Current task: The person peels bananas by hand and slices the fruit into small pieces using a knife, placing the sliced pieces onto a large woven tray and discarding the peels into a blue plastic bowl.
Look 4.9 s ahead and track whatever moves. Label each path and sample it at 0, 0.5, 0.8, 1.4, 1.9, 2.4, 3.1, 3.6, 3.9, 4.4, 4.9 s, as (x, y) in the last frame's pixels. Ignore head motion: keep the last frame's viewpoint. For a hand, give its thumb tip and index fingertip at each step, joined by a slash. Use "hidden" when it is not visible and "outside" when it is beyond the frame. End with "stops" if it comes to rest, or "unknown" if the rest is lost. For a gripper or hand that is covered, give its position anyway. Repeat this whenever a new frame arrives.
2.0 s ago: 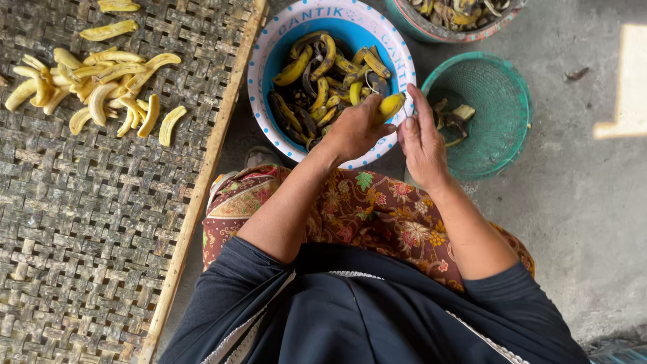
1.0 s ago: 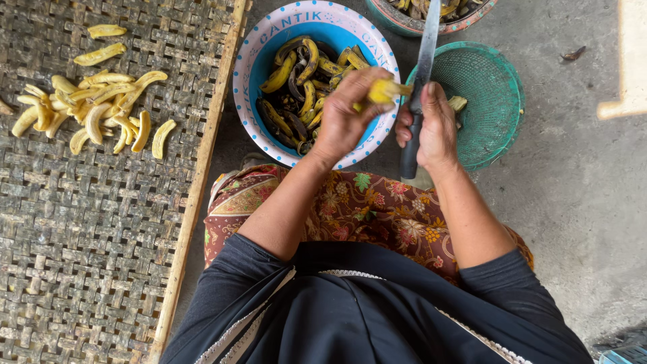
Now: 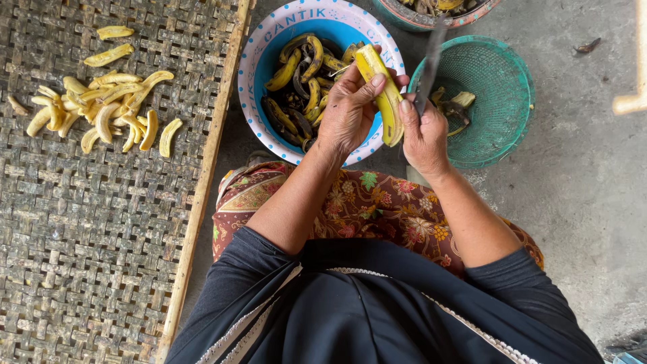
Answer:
black-handled knife: (427, 76) (430, 78) (455, 79) (488, 63) (450, 60) (399, 113) (403, 116) (461, 160) (404, 104) (440, 60) (440, 61)
large yellow banana: (382, 91) (385, 88) (386, 86) (385, 91) (389, 101) (387, 95) (381, 96) (364, 81) (364, 84) (381, 107) (381, 112)
yellow banana peel: hidden hidden hidden (421, 85) (425, 89) (432, 94) stops
left hand: (381, 77)/(381, 46) (410, 106)/(396, 79) (403, 114)/(400, 76) (397, 120)/(399, 75) (399, 126)/(401, 80) (374, 114)/(391, 72) (355, 75)/(384, 73) (335, 58)/(377, 58) (336, 56)/(381, 57) (357, 67)/(402, 91) (362, 72)/(409, 96)
right hand: (405, 102)/(397, 105) (411, 98)/(413, 105) (426, 89)/(423, 97) (451, 86)/(446, 96) (421, 80)/(426, 71) (383, 117)/(396, 122) (381, 111)/(395, 108) (429, 178)/(439, 176) (389, 131)/(390, 127) (403, 77)/(416, 55) (409, 81)/(415, 69)

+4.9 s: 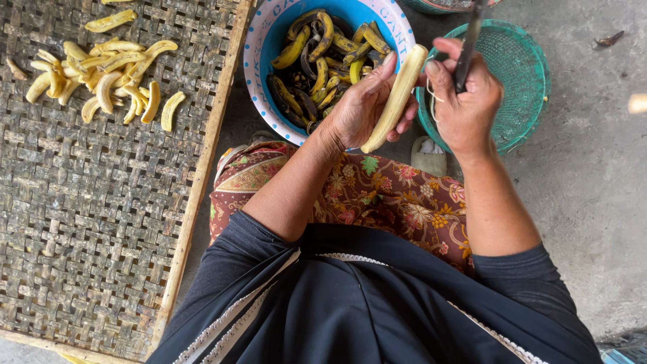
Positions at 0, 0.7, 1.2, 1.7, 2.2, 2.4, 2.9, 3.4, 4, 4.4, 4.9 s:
black-handled knife: (469, 45) (525, 106) (400, 95) (475, 64) (377, 119) (374, 118) (495, 38) (386, 101) (392, 103) (389, 99) (386, 83)
large yellow banana: (398, 98) (393, 82) (400, 82) (401, 94) (388, 64) (388, 67) (390, 78) (359, 47) (359, 52) (356, 51) (372, 68)
left hand: (383, 52)/(430, 83) (360, 38)/(420, 57) (370, 46)/(418, 61) (363, 49)/(423, 73) (316, 30)/(405, 47) (314, 30)/(407, 44) (344, 36)/(412, 50) (359, 36)/(374, 31) (356, 35)/(370, 30) (353, 34)/(368, 29) (369, 48)/(383, 47)
right hand: (433, 65)/(440, 53) (467, 141)/(481, 136) (399, 130)/(407, 124) (438, 106)/(439, 106) (399, 134)/(402, 95) (401, 134)/(393, 101) (490, 82)/(481, 56) (384, 132)/(388, 138) (383, 124)/(387, 131) (384, 124)/(386, 130) (380, 110)/(380, 96)

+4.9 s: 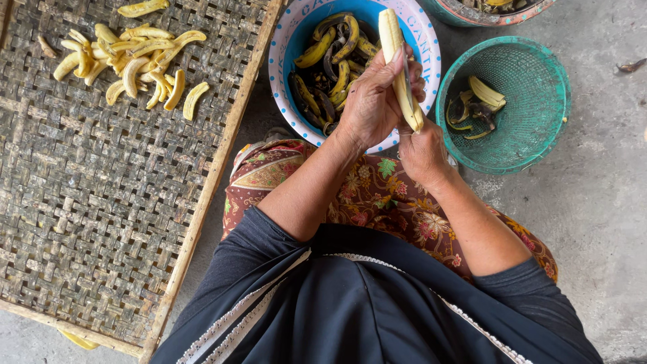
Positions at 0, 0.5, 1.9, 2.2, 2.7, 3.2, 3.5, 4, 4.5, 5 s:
black-handled knife: (407, 89) hidden hidden hidden (396, 51) (423, 54) (412, 51) (462, 49) (475, 77) (461, 90)
large yellow banana: (399, 73) (393, 88) (229, 55) (181, 77) stops
small overripe banana: hidden hidden hidden hidden hidden (398, 54) (400, 65) (422, 79) (386, 58) (392, 72)
left hand: (397, 53)/(410, 53) (370, 42)/(384, 30) (251, 58)/(220, 40) (246, 57)/(245, 74) (335, 82)/(326, 69) (385, 80)/(381, 66) (378, 89)/(386, 60) (393, 99)/(404, 68) (402, 86)/(403, 70) (402, 70)/(414, 71)
right hand: (399, 115)/(399, 101) (393, 115)/(394, 113) (375, 88)/(381, 90) (346, 116)/(355, 104) (380, 73)/(386, 56) (435, 50)/(413, 34) (428, 82)/(433, 48) (463, 74)/(450, 75) (490, 64)/(458, 84) (445, 97)/(439, 106)

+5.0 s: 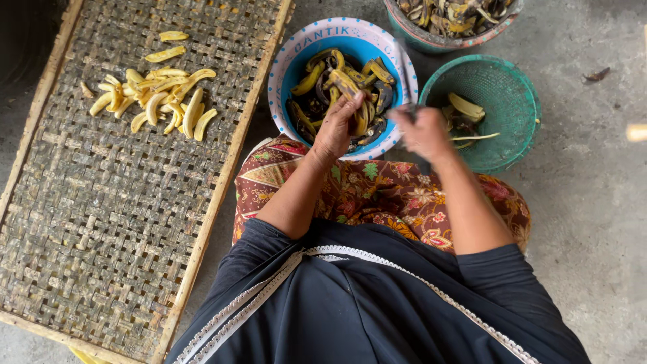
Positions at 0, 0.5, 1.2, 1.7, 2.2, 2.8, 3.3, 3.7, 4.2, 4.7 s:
black-handled knife: (409, 106) (399, 93) (410, 91) (391, 93) (416, 97) (412, 86) (422, 95) (404, 89) (407, 94) (433, 96)
small overripe banana: (351, 96) (364, 108) (368, 100) (363, 99) (362, 104) (372, 109) (374, 114) (372, 110) (360, 101) (365, 115)
left hand: (356, 93)/(369, 95) (365, 102)/(379, 105) (376, 121)/(374, 101) (369, 116)/(365, 96) (364, 115)/(367, 96) (374, 129)/(376, 104) (371, 124)/(379, 101) (372, 118)/(371, 103) (362, 107)/(358, 89) (369, 118)/(378, 110)
right hand: (396, 111)/(397, 122) (379, 125)/(381, 125) (388, 113)/(391, 112) (375, 135)/(388, 115) (390, 121)/(388, 112) (385, 109)/(387, 111) (394, 109)/(393, 106) (375, 124)/(388, 108) (373, 131)/(375, 119) (399, 118)/(401, 111)

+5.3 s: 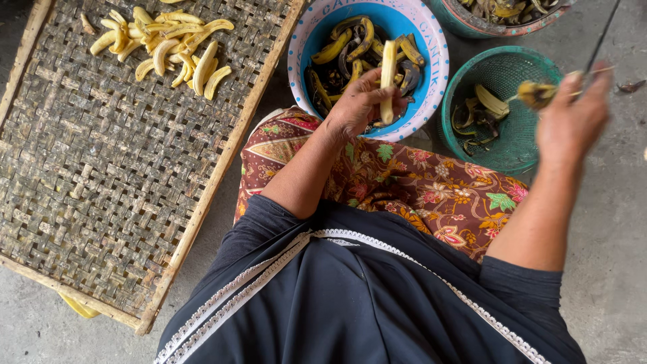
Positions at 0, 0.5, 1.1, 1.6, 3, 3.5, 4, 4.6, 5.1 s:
black-handled knife: (596, 51) (402, 85) (400, 83) (399, 82) hidden (368, 71) (380, 67) (402, 60) (412, 41)
small overripe banana: (387, 81) (383, 56) (386, 56) (385, 65) (361, 94) (271, 81) (182, 56) stops
brown-spotted banana: hidden hidden hidden hidden hidden hidden hidden (365, 53) (400, 62)
left hand: (390, 86)/(395, 71) (387, 63)/(390, 45) (392, 60)/(395, 43) (379, 51)/(390, 51) (335, 55)/(364, 68) (289, 82)/(277, 76) (248, 57)/(229, 47) (374, 74)/(368, 64) (395, 79)/(392, 53)
right hand: (561, 72)/(563, 71) (397, 117)/(395, 130) (395, 111)/(394, 121) (394, 108)/(394, 118) (374, 118)/(372, 113) (379, 94)/(383, 89) (330, 126)/(339, 118) (392, 66)/(379, 72) (425, 70)/(418, 50)

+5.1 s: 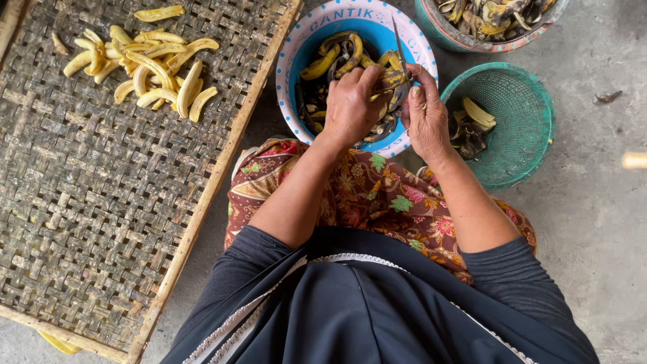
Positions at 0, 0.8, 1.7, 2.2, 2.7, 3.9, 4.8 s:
black-handled knife: (402, 59) (460, 87) (423, 73) (447, 86) (460, 85) (414, 81) (389, 121)
brown-spotted banana: (390, 79) (367, 55) (399, 92) (398, 99) (401, 96) (392, 103) (356, 87)
left hand: (385, 95)/(383, 69) (368, 57)/(365, 29) (408, 89)/(407, 52) (400, 79)/(403, 59) (411, 115)/(414, 79) (388, 95)/(399, 66) (341, 44)/(364, 64)
right hand: (415, 89)/(408, 67) (477, 77)/(455, 94) (400, 108)/(409, 102) (420, 107)/(419, 104) (435, 104)/(433, 96) (399, 94)/(411, 97) (382, 149)/(384, 159)

